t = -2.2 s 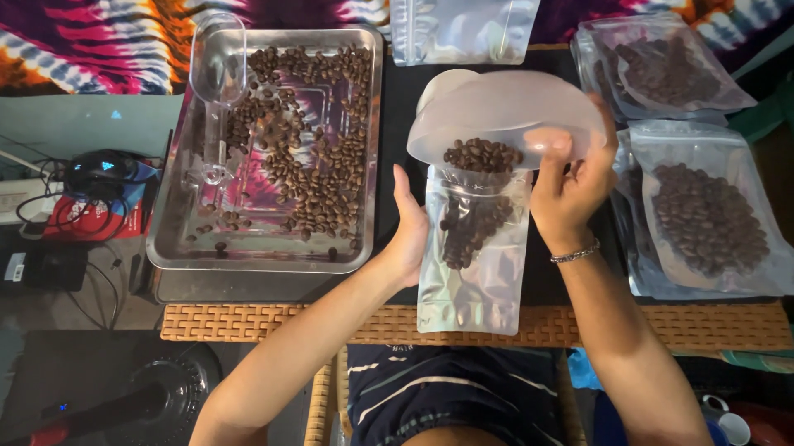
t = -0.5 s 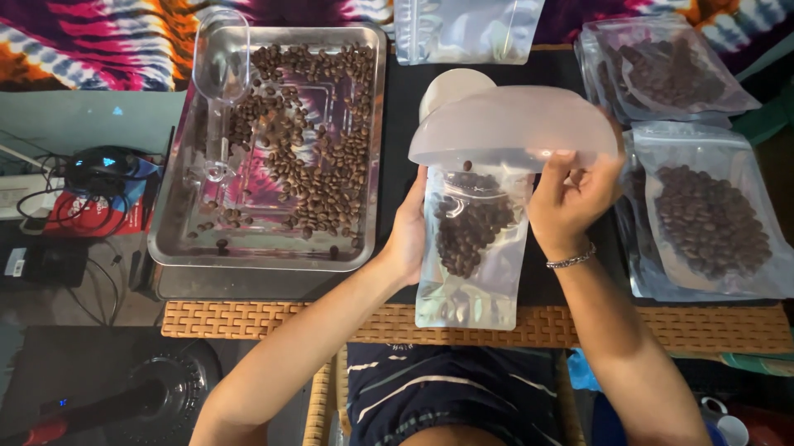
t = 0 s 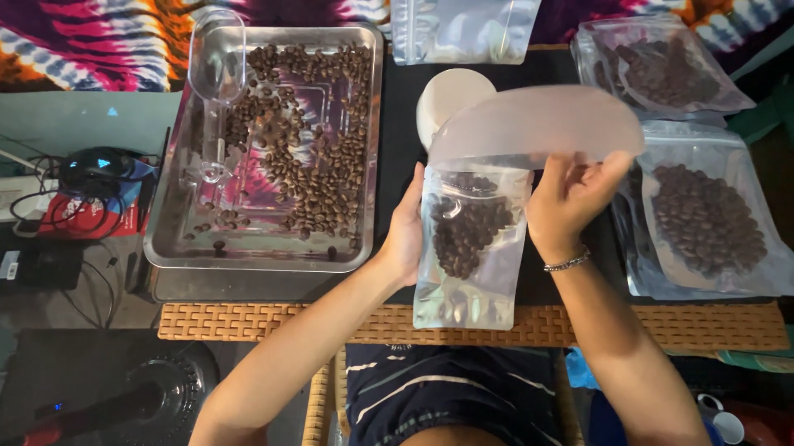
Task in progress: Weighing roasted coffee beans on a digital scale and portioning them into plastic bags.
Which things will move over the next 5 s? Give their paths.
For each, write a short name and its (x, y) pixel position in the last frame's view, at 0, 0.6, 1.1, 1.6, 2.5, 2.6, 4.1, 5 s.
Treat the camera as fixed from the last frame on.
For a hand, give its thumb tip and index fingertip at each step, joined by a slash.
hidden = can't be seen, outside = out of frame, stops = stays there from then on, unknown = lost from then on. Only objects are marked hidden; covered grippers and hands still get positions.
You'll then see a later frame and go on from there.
translucent plastic weighing bowl: (536, 128) (496, 87) (465, 84) stops
zip pouch with coffee beans: (471, 245) (471, 256) (473, 254) (472, 234) (481, 188) (478, 194) (471, 223) (471, 223)
left hand: (424, 157)/(483, 173) (431, 155)/(496, 181) (427, 168)/(489, 178) (431, 155)/(469, 167) (485, 194)/(470, 180) (479, 193)/(464, 178) (480, 169)/(467, 177) (452, 154)/(456, 167)
right hand: (572, 145)/(597, 139) (534, 131)/(551, 97) (502, 97)/(514, 86) (584, 109)/(546, 105) (501, 157)/(505, 166) (487, 171)/(494, 159) (472, 164)/(485, 162) (484, 157)/(489, 160)

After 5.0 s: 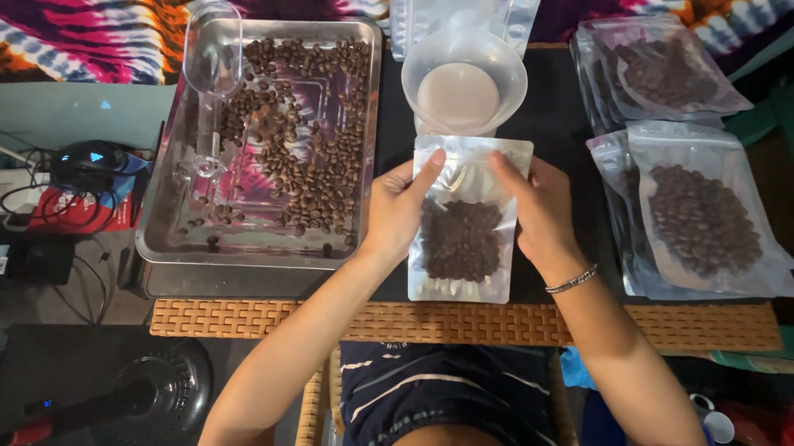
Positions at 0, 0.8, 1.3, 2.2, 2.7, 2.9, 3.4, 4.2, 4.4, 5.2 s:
zip pouch with coffee beans: (466, 219) (464, 210) (514, 190) (704, 201) stops
empty silver zip pouch: (466, 21) (466, 21) (466, 21) (466, 21) (466, 21) (466, 21) (466, 21) (466, 21) (456, 9) (409, 102)
left hand: (448, 150)/(452, 163) (414, 160)/(426, 164) (503, 185)/(501, 190) (701, 218)/(656, 201) (679, 197)/(618, 199) (565, 167)/(548, 163) (348, 129)/(337, 129) (358, 141)/(351, 135) (360, 142)/(349, 136) (360, 137)/(286, 46)
right hand: (480, 153)/(485, 157) (470, 177)/(478, 170) (548, 189)/(561, 166) (764, 215)/(759, 183) (779, 198)/(789, 178) (709, 221)/(686, 211) (535, 101)/(546, 89) outside outside (482, 83)/(485, 80)

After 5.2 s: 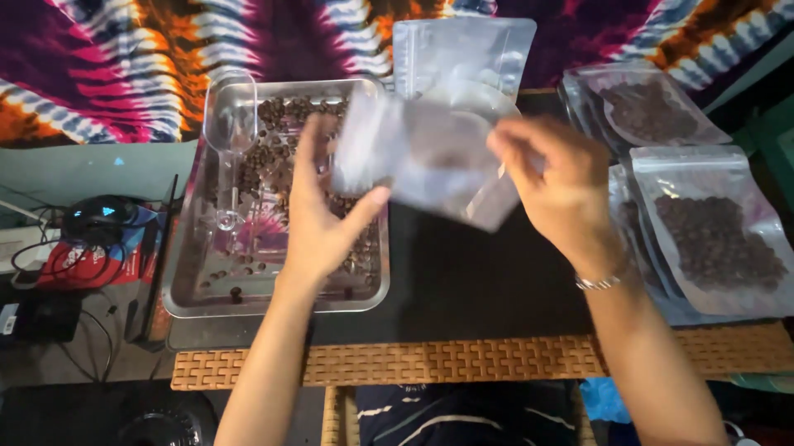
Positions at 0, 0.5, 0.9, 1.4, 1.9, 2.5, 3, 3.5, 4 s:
empty silver zip pouch: (428, 159) (451, 249) (449, 275) (465, 336) (462, 297) (473, 300) (467, 323) (459, 323) (488, 312)
left hand: (385, 192)/(315, 116) (402, 227)/(392, 230) (415, 239)/(407, 245) (460, 261)/(456, 275) (466, 254)/(466, 254) (472, 264)/(450, 231) (489, 265)/(480, 273) (519, 305)/(497, 250) (495, 305)/(450, 225)
right hand: (494, 139)/(496, 136) (497, 243)/(501, 220) (511, 267)/(509, 234) (470, 286)/(455, 246) (509, 250)/(510, 234) (518, 248)/(508, 232) (495, 256)/(493, 256) (493, 257)/(494, 276) (481, 240)/(472, 245)

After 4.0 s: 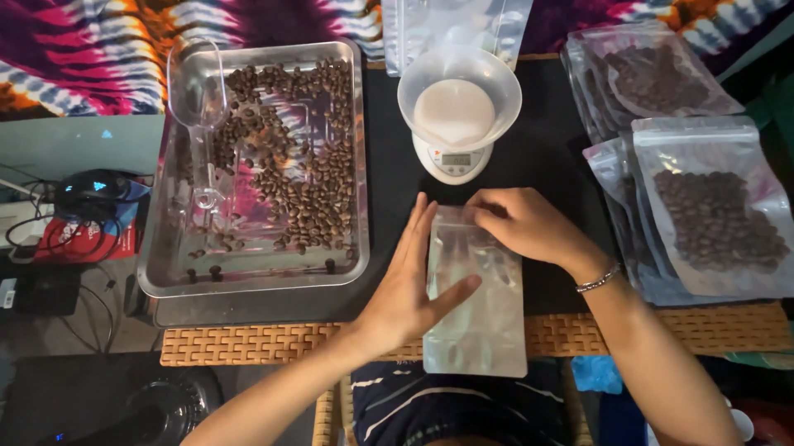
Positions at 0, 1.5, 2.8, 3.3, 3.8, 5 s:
left hand: (478, 285)/(436, 202) (326, 230)/(316, 180) (330, 265)/(300, 148) (353, 214)/(345, 125) (348, 178)/(336, 157) (310, 116)/(311, 132)
right hand: (470, 217)/(461, 222) (503, 187)/(487, 184) (513, 177)/(499, 177) stops

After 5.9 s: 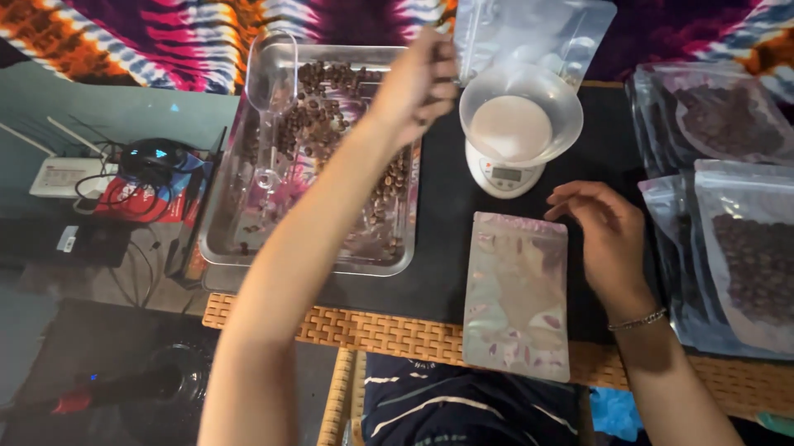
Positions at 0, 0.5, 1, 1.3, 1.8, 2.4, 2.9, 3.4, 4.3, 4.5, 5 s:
left hand: (445, 28)/(440, 57) (557, 88)/(539, 111) (543, 106)/(525, 102) (563, 103)/(531, 92) (551, 96)/(537, 81) (530, 109)/(526, 110) (538, 101)/(576, 84) (500, 106)/(492, 50) (325, 219)/(337, 205) (374, 229)/(366, 167) (384, 225)/(398, 172)
right hand: (570, 198)/(557, 198) (592, 199)/(585, 191) stops

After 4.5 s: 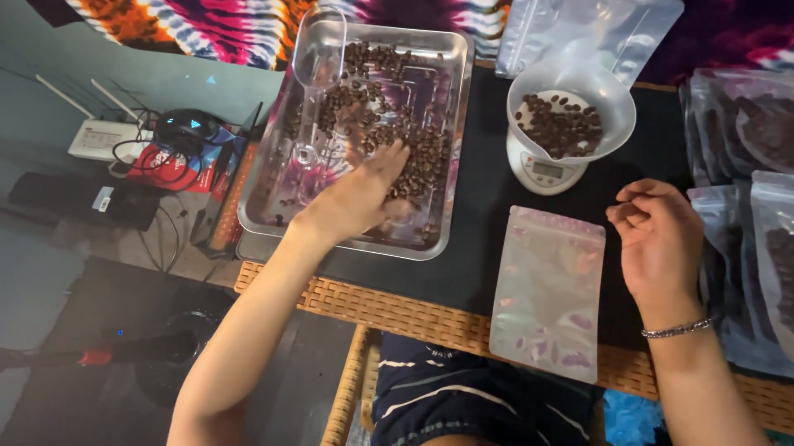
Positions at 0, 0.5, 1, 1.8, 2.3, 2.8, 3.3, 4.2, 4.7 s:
left hand: (410, 211)/(407, 148) (422, 208)/(439, 157) (390, 191)/(415, 194) (481, 104)/(500, 109) (573, 135)/(585, 111) (562, 128)/(575, 113) (528, 126)/(526, 77) (422, 169)/(420, 138) (415, 77)/(399, 46)

